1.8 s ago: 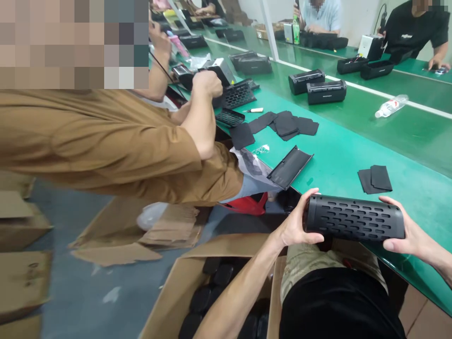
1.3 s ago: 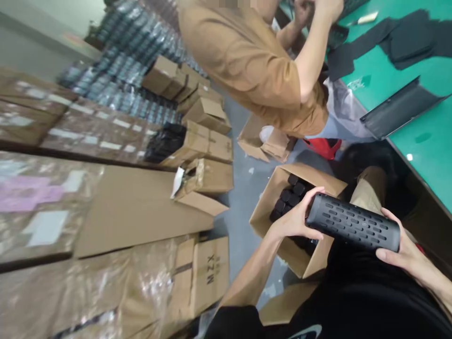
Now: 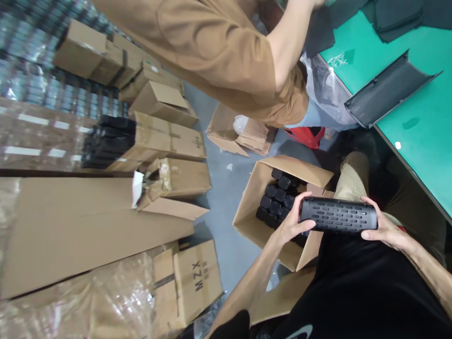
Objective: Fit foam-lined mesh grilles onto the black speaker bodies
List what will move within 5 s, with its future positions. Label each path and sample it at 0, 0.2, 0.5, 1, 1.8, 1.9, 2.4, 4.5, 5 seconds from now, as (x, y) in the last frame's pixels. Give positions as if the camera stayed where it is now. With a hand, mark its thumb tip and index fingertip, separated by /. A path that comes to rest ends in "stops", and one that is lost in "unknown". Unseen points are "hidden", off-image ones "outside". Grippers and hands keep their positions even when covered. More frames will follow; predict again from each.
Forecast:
curved black foam-lined grille: (388, 90) (388, 90) (388, 90) (388, 90) (388, 90) (388, 90) (388, 90) (377, 94) (434, 137)
left hand: (313, 226)/(310, 194) (314, 225)/(310, 194) (316, 224)/(311, 195) (321, 234)/(313, 193) (320, 238)/(312, 196) (319, 238)/(312, 196) (319, 242)/(309, 194) (350, 88)/(346, 96) (376, 131)/(380, 131)
right hand: (363, 233)/(360, 198) (364, 228)/(360, 198) (365, 211)/(360, 199) (366, 209)/(362, 200) (368, 212)/(363, 199) stops

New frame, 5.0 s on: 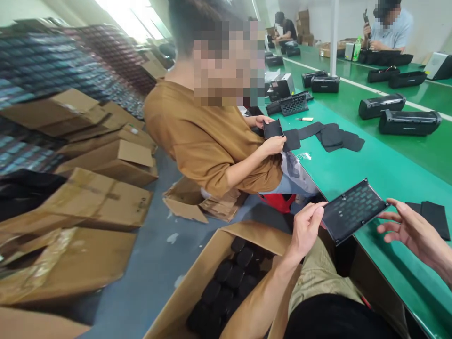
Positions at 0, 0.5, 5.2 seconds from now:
curved black foam-lined grille: (355, 211) (358, 234) (333, 251)
left hand: (322, 208)/(328, 205) (329, 226)/(333, 222) (307, 227)/(349, 241)
right hand: (398, 208)/(389, 204) (384, 226)/(379, 226) unknown

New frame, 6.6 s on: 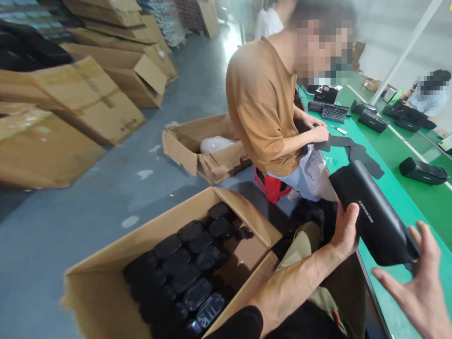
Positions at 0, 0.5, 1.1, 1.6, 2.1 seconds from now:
curved black foam-lined grille: (358, 241) (363, 247) (310, 262) hidden hidden
black speaker body with logo: (373, 213) (378, 229) (308, 264) (302, 274) (300, 284)
left hand: (359, 207)/(363, 195) (344, 222)/(352, 183) (272, 259)/(277, 270) (293, 265)/(293, 245) (277, 297)/(276, 263)
right hand: (373, 253)/(419, 217) (401, 257)/(406, 226) (315, 267)/(304, 249) (312, 297)/(313, 257) (318, 296)/(324, 266)

